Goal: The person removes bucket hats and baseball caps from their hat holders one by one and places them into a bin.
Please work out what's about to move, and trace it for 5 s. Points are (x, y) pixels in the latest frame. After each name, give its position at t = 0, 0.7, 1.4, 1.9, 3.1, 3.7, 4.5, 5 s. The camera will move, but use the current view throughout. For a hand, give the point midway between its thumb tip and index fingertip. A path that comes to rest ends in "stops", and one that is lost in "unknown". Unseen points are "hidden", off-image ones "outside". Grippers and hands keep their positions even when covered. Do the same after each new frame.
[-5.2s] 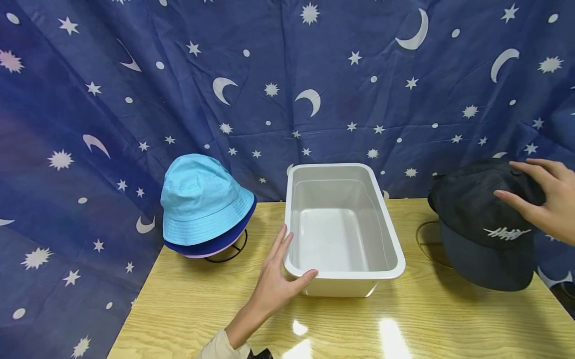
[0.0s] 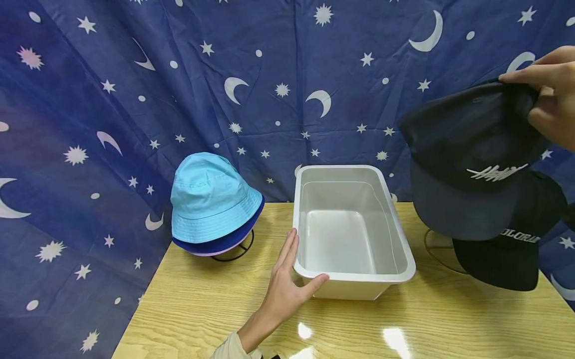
dark baseball cap with white HEART lettering: hidden (428, 162) (400, 168) (380, 176) (352, 196) (347, 204) (342, 217) (339, 219)

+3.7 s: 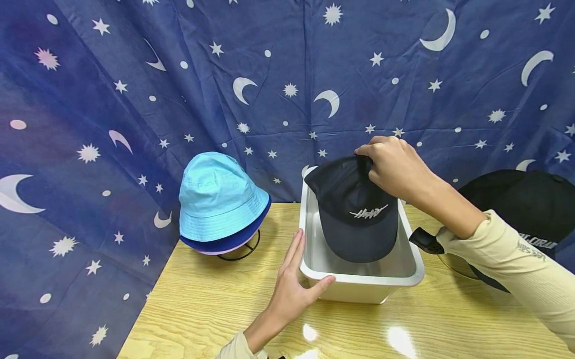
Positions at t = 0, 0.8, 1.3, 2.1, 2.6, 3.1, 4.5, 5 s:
dark baseball cap with white HEART lettering: (355, 204) (350, 217) (347, 220) (345, 233) stops
right hand: (366, 156) (353, 176) (352, 184) (342, 195) (339, 207) (344, 209) (353, 209) (368, 203)

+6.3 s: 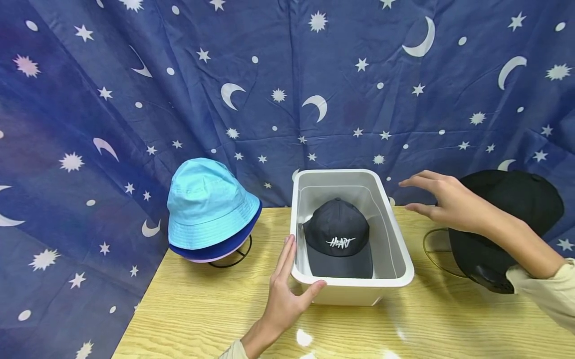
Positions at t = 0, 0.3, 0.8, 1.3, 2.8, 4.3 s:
black baseball cap with COLORADO lettering: (509, 204) (509, 204) (509, 204) (509, 204) (509, 204) (501, 226)
right hand: (401, 197) (415, 195) (431, 194) (442, 191) (487, 186) (520, 175)

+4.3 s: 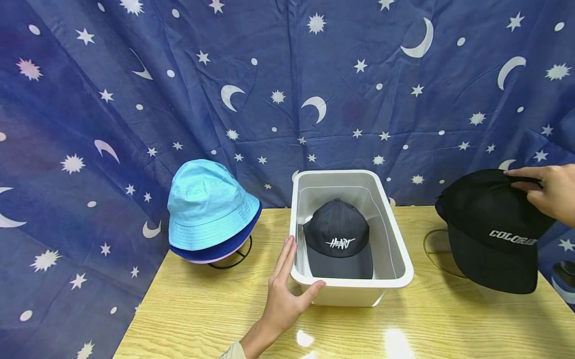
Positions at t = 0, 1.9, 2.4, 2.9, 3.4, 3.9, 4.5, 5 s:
black baseball cap with COLORADO lettering: (495, 226) hidden hidden (486, 182) (458, 181) (432, 184) (404, 191) (380, 195)

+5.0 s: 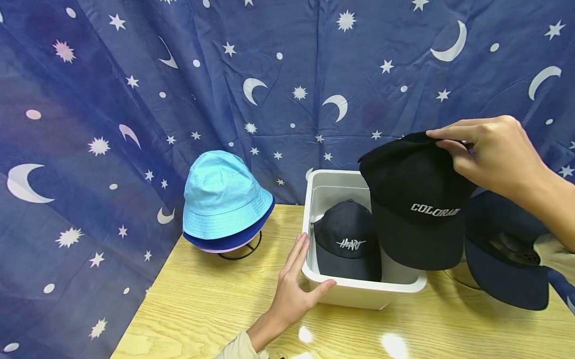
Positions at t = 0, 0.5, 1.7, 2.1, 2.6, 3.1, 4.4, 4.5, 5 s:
black baseball cap with COLORADO lettering: (416, 196) (397, 199) (365, 202) (360, 206) (355, 212) (354, 220) (350, 230) (350, 231) (349, 237)
right hand: (437, 139) (413, 141) (375, 147) (367, 154) (363, 162) (361, 170) (351, 189) (352, 191) (349, 200)

